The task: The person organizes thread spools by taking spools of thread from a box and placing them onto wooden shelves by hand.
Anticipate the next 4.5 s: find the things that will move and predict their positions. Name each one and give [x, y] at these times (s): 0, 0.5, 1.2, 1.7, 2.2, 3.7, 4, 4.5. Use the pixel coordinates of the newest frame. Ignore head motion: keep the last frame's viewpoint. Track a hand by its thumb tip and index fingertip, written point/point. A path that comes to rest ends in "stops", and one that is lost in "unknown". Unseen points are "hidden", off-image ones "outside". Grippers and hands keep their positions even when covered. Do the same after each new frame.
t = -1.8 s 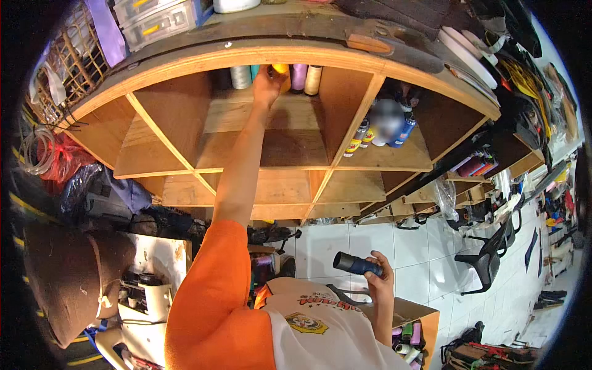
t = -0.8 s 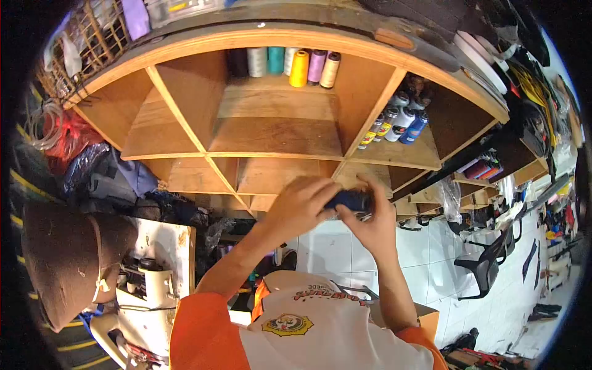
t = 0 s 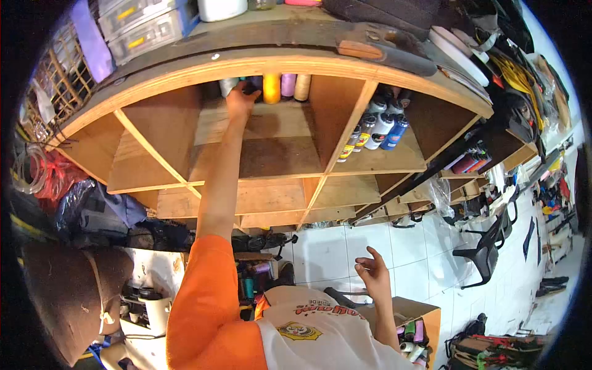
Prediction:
navy blue thread spool: [254, 87] [253, 87] [267, 173] [319, 296] [316, 251] [310, 232] [284, 190] [253, 87]
left hand: [261, 91]/[244, 82] [260, 95]/[247, 84] [277, 216]/[267, 190] [292, 313]/[301, 287] [302, 276]/[296, 268] [299, 268]/[309, 246] [288, 221]/[280, 200] [259, 96]/[244, 89]
right hand: [357, 267]/[368, 248] [362, 272]/[372, 256] [285, 236]/[277, 210] [347, 218]/[339, 227] [324, 281]/[306, 267] [308, 254]/[309, 226] [293, 220]/[302, 189] [341, 241]/[343, 225]

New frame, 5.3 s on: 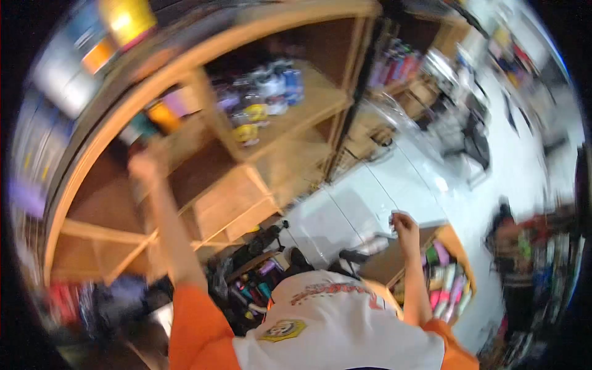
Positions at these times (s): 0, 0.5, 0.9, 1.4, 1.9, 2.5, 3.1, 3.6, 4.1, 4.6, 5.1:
golden brown thread spool: hidden [398, 296] [399, 297] [420, 275] [399, 258] [175, 190] [145, 141] [146, 138] stops
slim lavender thread spool: hidden [456, 285] [456, 285] [456, 285] [457, 283] [387, 247] [317, 240] [319, 237] [268, 235] [118, 173] [125, 158]
left hand: [148, 146]/[144, 150] [384, 252]/[390, 248] [410, 280]/[413, 278] [422, 279]/[419, 276] [404, 262]/[403, 260] [180, 195]/[170, 187] [146, 131]/[141, 131] [154, 137]/[136, 141] [189, 183]/[184, 174] [129, 179]/[118, 181] [132, 165]/[129, 167]
right hand: [395, 219]/[393, 216] [422, 292]/[426, 291] [412, 292]/[413, 287] [431, 293]/[431, 282] [455, 285]/[462, 283] [397, 249]/[394, 243] [333, 240]/[329, 230] [332, 234]/[331, 226] [283, 234]/[278, 206] [224, 238]/[210, 197] [325, 239]/[325, 217]

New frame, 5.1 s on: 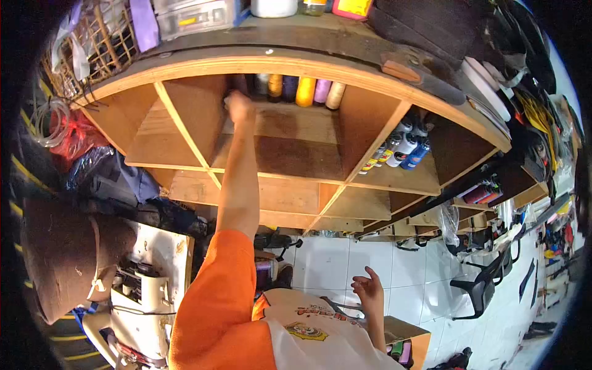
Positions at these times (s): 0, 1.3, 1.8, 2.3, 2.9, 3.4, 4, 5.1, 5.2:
slim lavender thread spool: [240, 86] hidden hidden hidden hidden [260, 109] [260, 109] hidden hidden
mint green thread spool: hidden outside [398, 364] [384, 335] [419, 329] [378, 296] [345, 291] [242, 240] [239, 235]
light grey thread spool: outside outside outside outside [437, 340] [423, 286] [397, 258] [238, 92] [237, 92]
left hand: [243, 97]/[238, 95] [380, 345]/[387, 339] [392, 369]/[393, 361] [383, 340]/[381, 333] [419, 341]/[428, 323] [398, 307]/[391, 280] [363, 295]/[359, 267] [241, 241]/[239, 223] [239, 238]/[235, 216]
right hand: [355, 284]/[365, 268] outside outside/[390, 365] outside [450, 350]/[444, 346] [420, 311]/[446, 300] [395, 290]/[403, 266] [231, 104]/[244, 97] [233, 104]/[245, 96]

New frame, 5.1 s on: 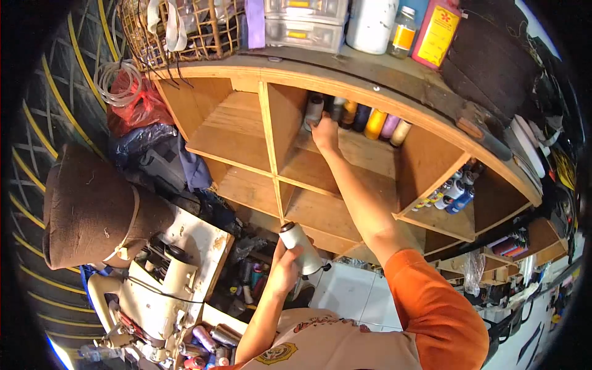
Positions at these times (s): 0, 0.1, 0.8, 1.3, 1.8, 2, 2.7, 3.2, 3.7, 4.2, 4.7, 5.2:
mint green thread spool: [301, 248] [300, 243] [307, 174] [308, 119] stops
lilac thread spool: outside outside outside outside outside outside outside outside outside [404, 361] [398, 353] [382, 303]
pale blue thread spool: outside outside outside outside outside outside outside outside outside outside outside [418, 327]
left hand: [301, 248]/[300, 232] [299, 245]/[298, 225] [318, 186]/[295, 162] [307, 214]/[289, 193] [322, 231]/[316, 214] [360, 256]/[360, 248] outside outside outside outside/[403, 364] [397, 364]/[400, 354] [387, 315]/[383, 297]
right hand: [307, 121]/[319, 117] [308, 121]/[320, 116] [319, 196]/[318, 172] [301, 135]/[314, 126] [308, 140]/[321, 127] [354, 227]/[353, 221] outside outside outside outside outside [427, 336]/[437, 327]

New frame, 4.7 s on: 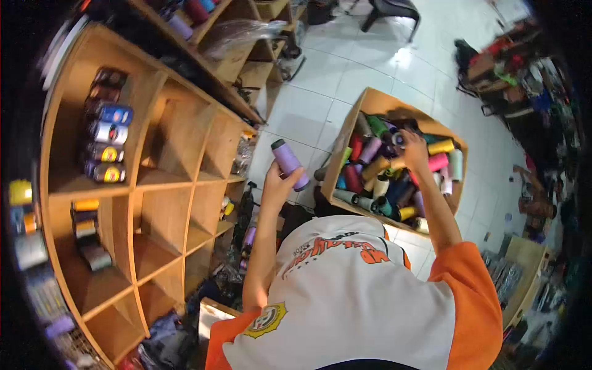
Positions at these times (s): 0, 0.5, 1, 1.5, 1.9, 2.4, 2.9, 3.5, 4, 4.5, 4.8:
lilac thread spool: [290, 164] [202, 206] [169, 286] [158, 289] [125, 292] [109, 277] stops
pale blue thread spool: [399, 141] [231, 158] [104, 272] stops
tangled green thread spool: [377, 127] hidden hidden hidden hidden hidden hidden hidden [377, 125] [366, 139] [330, 151]
left hand: [302, 169]/[292, 161] [209, 206]/[201, 200] [170, 281]/[169, 281] [157, 282]/[158, 284] [127, 284]/[126, 291] [124, 290]/[120, 305] [142, 295]/[140, 306] [194, 194]/[196, 189] [295, 176]/[298, 169] [357, 167]/[352, 160] [341, 167]/[338, 161]
right hand: [396, 147]/[399, 132] [233, 154]/[232, 131] [100, 281]/[93, 270] [104, 277]/[95, 266] [133, 284]/[126, 284] [120, 281]/[113, 275] [121, 281]/[112, 273] [211, 179]/[203, 174] [380, 132]/[392, 127] [377, 165]/[378, 155] [380, 149]/[383, 140]

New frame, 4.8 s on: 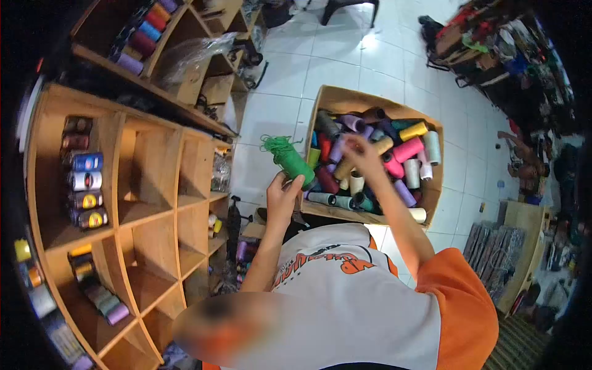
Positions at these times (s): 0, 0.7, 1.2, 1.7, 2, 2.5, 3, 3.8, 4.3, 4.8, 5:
tangled green thread spool: [290, 161] [131, 294] [128, 330] [157, 305] [156, 312] [143, 316] [93, 295] [93, 286] stops
dark brown thread spool: [373, 115] [369, 97] [133, 262] [87, 292] [91, 287] [88, 300] [88, 300] hidden hidden hidden hidden
left hand: [301, 177]/[299, 171] [145, 285]/[138, 287] [132, 321]/[131, 323] [170, 297]/[166, 297] [167, 304]/[165, 304] [153, 309]/[152, 308] [129, 311]/[125, 320] [150, 300]/[143, 303] [184, 234]/[186, 235] [289, 184]/[291, 177] [308, 187]/[310, 181]
right hand: [342, 149]/[345, 138] [385, 104]/[378, 101] [156, 264]/[149, 251] [95, 289]/[88, 284] [93, 277]/[94, 275] [113, 292]/[109, 286] [105, 297]/[98, 289] [102, 284]/[95, 279] [226, 177]/[224, 175] [369, 154]/[381, 154] [374, 144]/[384, 155]

